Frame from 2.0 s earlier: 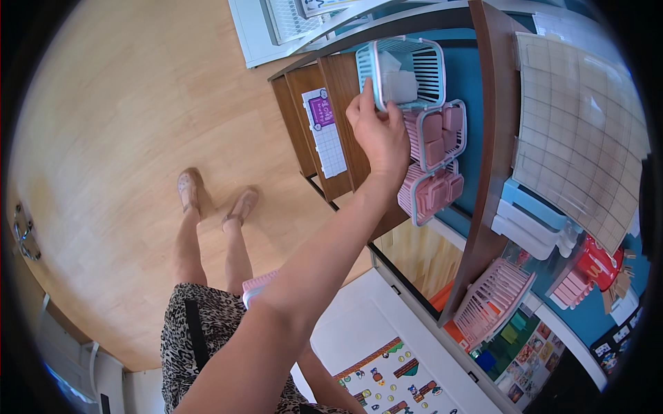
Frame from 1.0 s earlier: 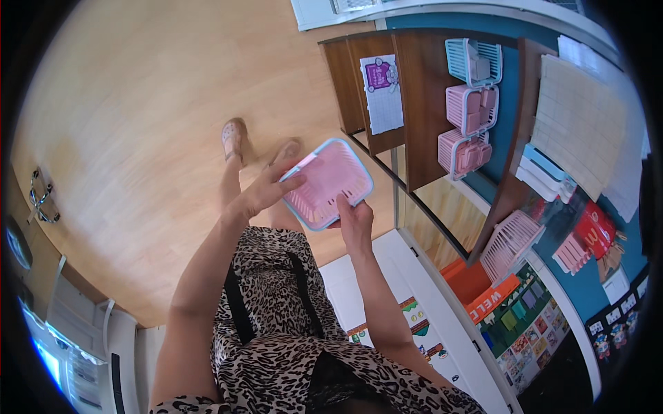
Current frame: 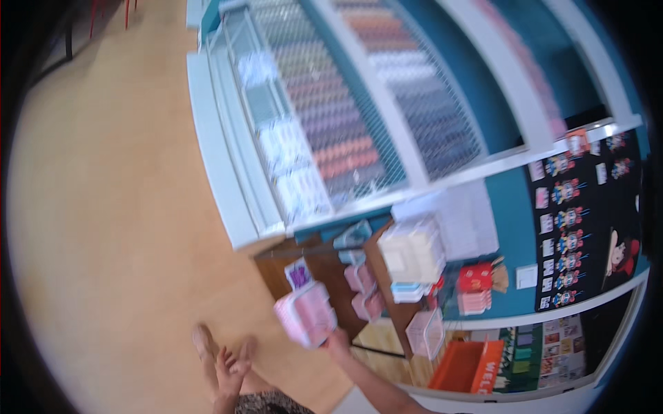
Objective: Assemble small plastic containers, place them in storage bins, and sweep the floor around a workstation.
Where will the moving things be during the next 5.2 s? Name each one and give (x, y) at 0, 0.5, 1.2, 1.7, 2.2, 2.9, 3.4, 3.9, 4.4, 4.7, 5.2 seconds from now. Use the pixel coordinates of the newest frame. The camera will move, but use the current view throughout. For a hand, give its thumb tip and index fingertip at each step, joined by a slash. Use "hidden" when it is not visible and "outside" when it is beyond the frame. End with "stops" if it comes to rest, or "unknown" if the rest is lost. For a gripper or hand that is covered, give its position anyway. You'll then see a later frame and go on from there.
stack of pink plastic baskets: (307, 315) (173, 292) outside hidden hidden hidden hidden hidden hidden hidden hidden
left hand: (252, 363)/(228, 343) (178, 296)/(146, 259) (112, 91)/(108, 96) (99, 81)/(104, 86) (106, 73)/(110, 80) (125, 53)/(132, 54) (97, 23)/(99, 26) unknown
right hand: (324, 326)/(322, 322) (217, 320)/(219, 292) outside unknown

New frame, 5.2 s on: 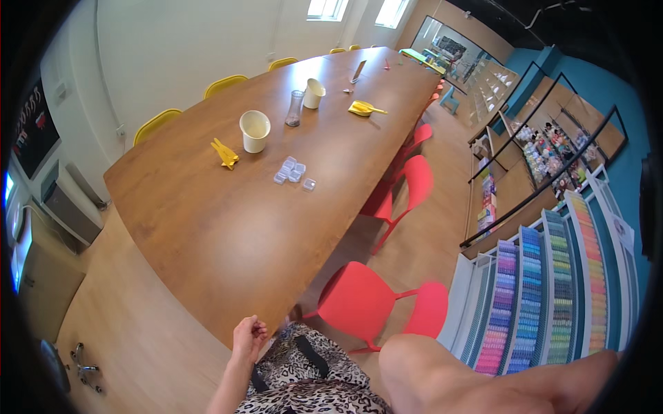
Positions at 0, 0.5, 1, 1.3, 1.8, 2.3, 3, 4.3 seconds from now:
small clear plastic container: hidden hidden hidden hidden (288, 192) (301, 191) (303, 195) (296, 211)
small clear plastic container: hidden hidden hidden hidden (276, 205) (288, 210) (292, 215) (297, 218)
left hand: (254, 313)/(257, 320) (256, 272)/(258, 275) (303, 184)/(281, 172) (301, 190)/(286, 179) (282, 205)/(274, 195) (289, 214)/(282, 207) (283, 216)/(286, 212) (305, 215)/(291, 210)

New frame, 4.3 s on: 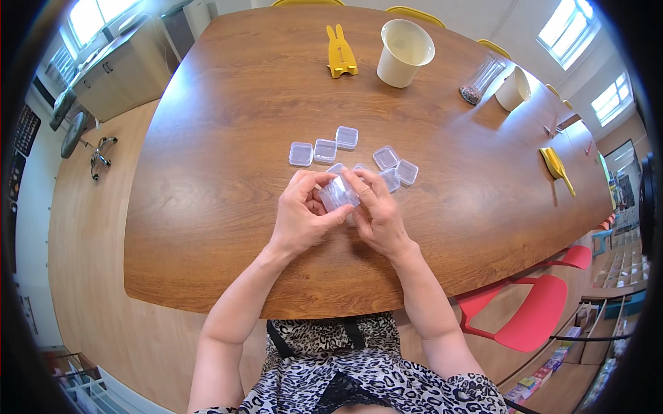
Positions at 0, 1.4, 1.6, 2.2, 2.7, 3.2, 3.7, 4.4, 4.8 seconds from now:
small clear plastic container: (406, 173) (406, 173) (406, 173) (402, 173) (349, 204) (355, 195) (346, 204) (339, 207) (340, 209)
small clear plastic container: (390, 180) (360, 197) (342, 208) (336, 209) (340, 216) (338, 213) (337, 217) stops
small clear plastic container: (343, 189) (338, 218) (337, 219) (333, 220) (337, 225) (336, 223) (335, 226) stops
small clear plastic container: (331, 200) (327, 227) (330, 231) (328, 234) (331, 238) stops
left hand: (349, 207)/(336, 179) (328, 237)/(331, 208) (331, 236)/(333, 197) (333, 241)/(336, 205) (331, 246)/(342, 191) (329, 247)/(340, 186) (329, 247)/(343, 180) (329, 248)/(335, 201) (329, 248)/(338, 200)
right hand: (355, 207)/(348, 171) (368, 211)/(364, 181) (351, 222)/(339, 196) (407, 183)/(412, 166) (362, 214)/(350, 196) (363, 204)/(358, 182) (363, 195)/(353, 192) (365, 187)/(375, 165) (387, 175)/(374, 166)

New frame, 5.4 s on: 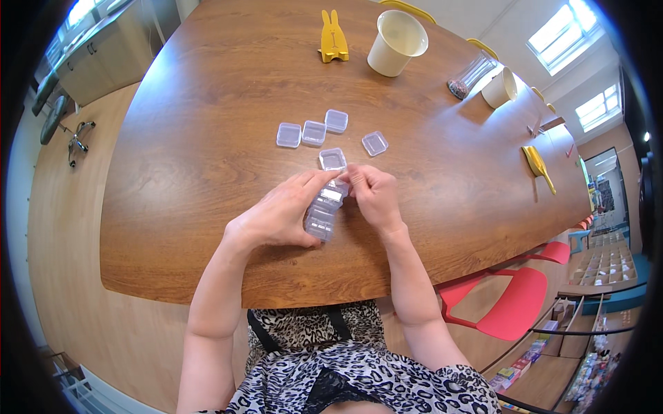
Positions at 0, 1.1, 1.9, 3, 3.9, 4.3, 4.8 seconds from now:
small clear plastic container: (289, 135) (289, 135) (289, 135) (289, 135) (292, 131) (289, 128) (297, 148)
small clear plastic container: (333, 159) (333, 167) (321, 159) (305, 150) (299, 152) (299, 152) hidden
small clear plastic container: (318, 232) (310, 220) hidden (307, 208) (313, 241) stops
left hand: (319, 237)/(336, 168) (310, 230)/(318, 154) unknown
right hand: (341, 174)/(343, 178) (355, 156)/(345, 155) (331, 158)/(326, 152) (320, 147)/(310, 140) (324, 150)/(314, 146) (320, 148)/(311, 141) (315, 148)/(311, 140)

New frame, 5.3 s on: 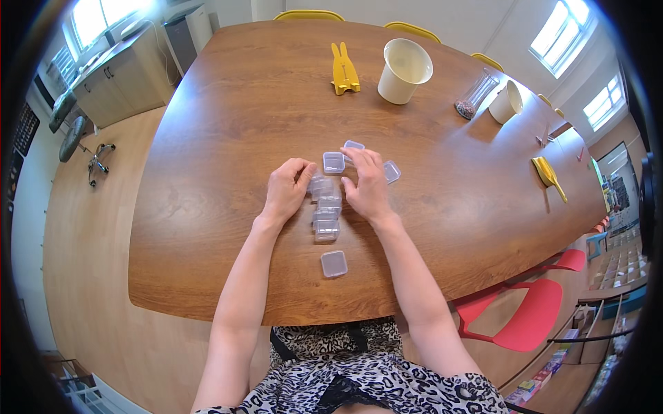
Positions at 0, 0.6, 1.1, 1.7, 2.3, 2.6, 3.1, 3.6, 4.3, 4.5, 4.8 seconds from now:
small clear plastic container: (334, 162) (318, 168) (325, 170) hidden hidden hidden hidden hidden hidden hidden hidden
small clear plastic container: (353, 148) (350, 153) (348, 157) (327, 166) (327, 162) (327, 162) hidden hidden hidden hidden hidden
small clear plastic container: (391, 172) (391, 172) (391, 172) (391, 172) (389, 172) (373, 169) (328, 155) stops
left hand: (311, 166)/(309, 169) (305, 161)/(307, 157) (313, 167)/(312, 167) (314, 167)/(312, 158) (313, 165)/(313, 155) (313, 165)/(313, 155) (315, 161)/(310, 145) (317, 154)/(314, 141) (287, 155)/(294, 151) (299, 219)/(294, 210) (324, 276)/(322, 258)
right hand: (347, 175)/(347, 153) (330, 163)/(323, 155) (356, 160)/(356, 145) (327, 152)/(324, 144) (395, 175)/(405, 162) (379, 169)/(377, 165) (338, 152)/(333, 153) (339, 142)/(327, 134) (364, 230)/(363, 213) (349, 276)/(351, 254) (339, 275)/(343, 257)

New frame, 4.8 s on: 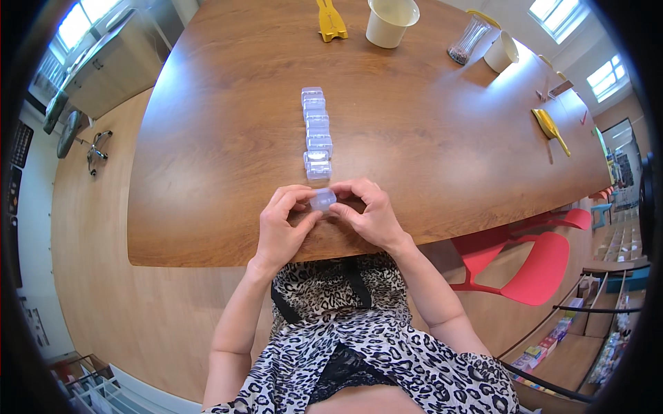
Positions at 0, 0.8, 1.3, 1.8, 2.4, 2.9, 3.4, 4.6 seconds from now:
small clear plastic container: (322, 200) (326, 185) stops
left hand: (317, 211)/(313, 192) (304, 156)/(292, 141) (304, 126)/(291, 114) (321, 99)/(319, 86) (312, 95)/(313, 86) (266, 198)/(257, 167) (263, 226)/(255, 185) (241, 214)/(245, 182)
right hand: (332, 211)/(335, 191) (342, 153)/(354, 135) (343, 132)/(343, 119) (335, 90)/(326, 85) (347, 89)/(337, 86) (424, 200)/(417, 170) (434, 233)/(424, 202) unknown

